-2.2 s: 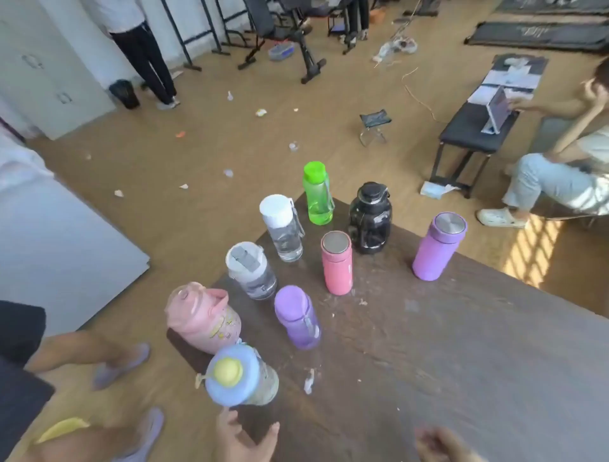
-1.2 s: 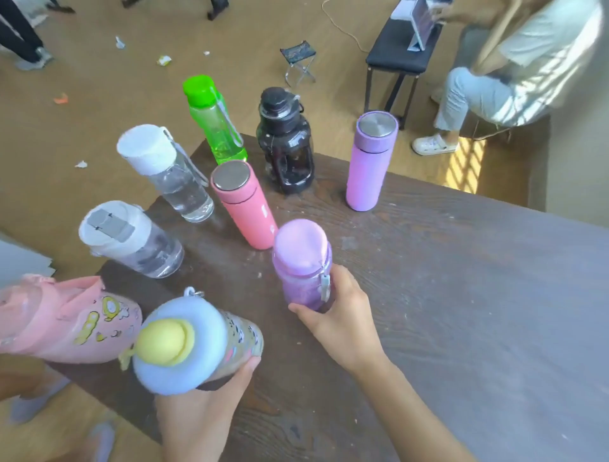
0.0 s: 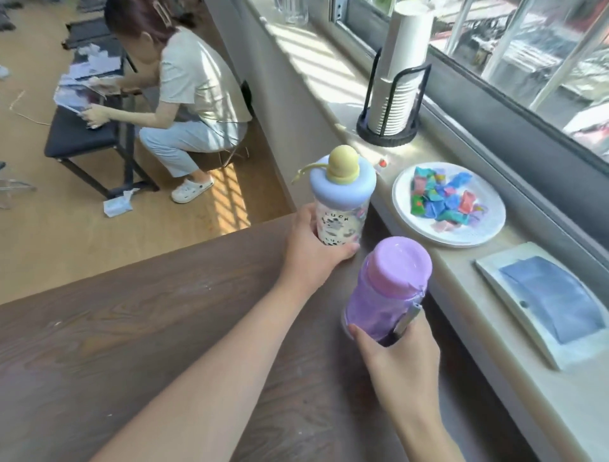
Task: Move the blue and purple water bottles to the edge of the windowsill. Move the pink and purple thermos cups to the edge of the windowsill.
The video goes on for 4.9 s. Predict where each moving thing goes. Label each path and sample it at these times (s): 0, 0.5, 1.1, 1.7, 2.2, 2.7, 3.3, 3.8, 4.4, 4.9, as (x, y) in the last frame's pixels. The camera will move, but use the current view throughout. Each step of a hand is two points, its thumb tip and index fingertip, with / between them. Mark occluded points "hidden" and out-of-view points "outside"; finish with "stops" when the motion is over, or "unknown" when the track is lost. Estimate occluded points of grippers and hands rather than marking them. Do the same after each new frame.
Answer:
patterned water bottle with blue and yellow lid: (341, 200) (351, 206) (347, 213) stops
translucent purple water bottle: (386, 291) (398, 299) (392, 300) stops
pink thermos cup: outside outside outside outside outside outside (279, 387) (470, 404) (487, 438) (494, 457)
left hand: (354, 246)/(323, 215) (359, 254)/(330, 218) (99, 407)/(88, 384) outside outside outside (299, 455)/(278, 421) outside/(438, 408) outside/(451, 422) outside/(419, 401)
right hand: (349, 329)/(377, 307) (359, 338)/(386, 310) (206, 397)/(200, 376) outside outside outside/(2, 368) outside outside outside outside

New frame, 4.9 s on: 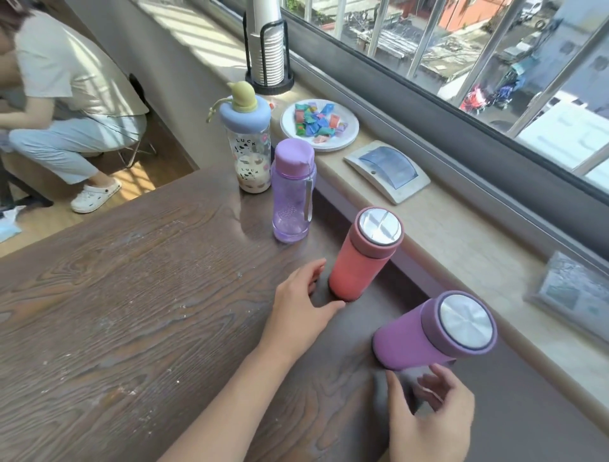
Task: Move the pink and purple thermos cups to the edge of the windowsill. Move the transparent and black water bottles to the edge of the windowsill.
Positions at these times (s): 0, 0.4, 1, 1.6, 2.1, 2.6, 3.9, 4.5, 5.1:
clear water bottle with white cap: outside outside outside outside outside outside (141, 165) (170, 158) (171, 163)
black water bottle: outside outside outside outside outside outside (213, 245) (217, 233) (214, 234)
left hand: (342, 305)/(327, 258) (207, 315)/(196, 290) outside outside outside outside (183, 212)/(157, 198) (197, 199)/(174, 186) (174, 233)/(143, 205)
right hand: (378, 373)/(417, 361) (266, 358)/(279, 330) outside outside outside outside (184, 299)/(236, 244) (189, 279)/(240, 230) (203, 291)/(243, 251)

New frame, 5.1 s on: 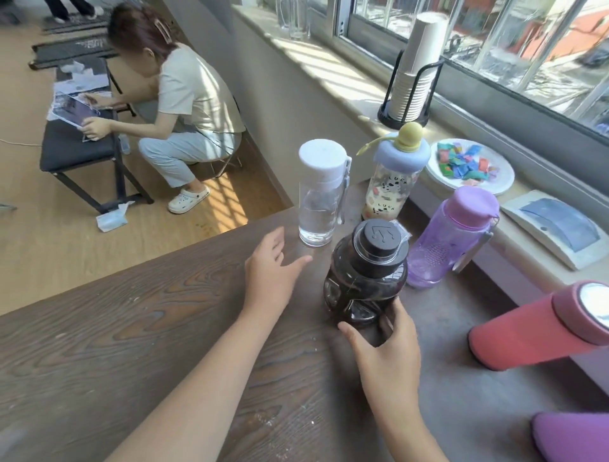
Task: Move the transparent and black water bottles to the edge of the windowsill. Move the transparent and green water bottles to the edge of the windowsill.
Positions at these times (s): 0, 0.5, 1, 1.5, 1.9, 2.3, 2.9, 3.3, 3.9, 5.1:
wide clear bottle with grey flip lid: outside outside outside outside outside outside outside (205, 391) (432, 338) (421, 348)
green water bottle: outside outside outside outside outside outside (54, 359) (333, 411) outside outside
left hand: (312, 261)/(282, 229) (125, 349)/(112, 331) outside outside outside outside outside (260, 435)/(214, 413) (447, 399)/(407, 355) (362, 430)/(331, 383)
right hand: (339, 328)/(380, 292) (189, 361)/(197, 334) outside outside outside outside (26, 436)/(58, 387) outside/(324, 447) outside outside

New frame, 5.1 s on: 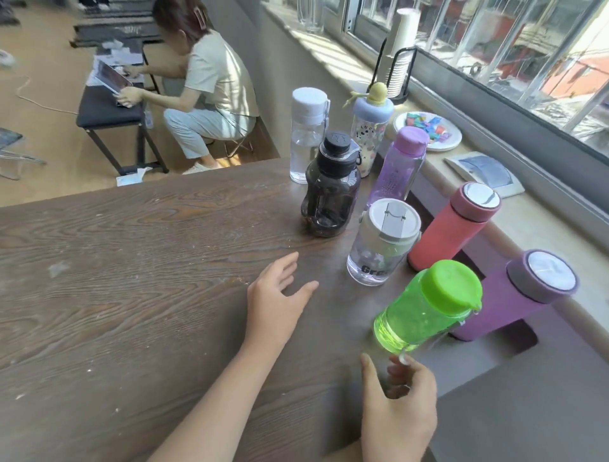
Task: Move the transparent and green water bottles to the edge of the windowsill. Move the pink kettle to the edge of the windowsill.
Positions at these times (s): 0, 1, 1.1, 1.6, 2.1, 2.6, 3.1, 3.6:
pink cartoon kettle: outside outside outside outside outside (79, 192) (216, 144) (234, 145)
left hand: (313, 287)/(296, 255) outside outside outside outside (113, 248)/(86, 214) (227, 192)/(210, 162) (239, 187)/(222, 160)
right hand: (355, 361)/(387, 357) outside outside outside outside (115, 249)/(111, 201) (229, 195)/(232, 159) (241, 193)/(252, 163)

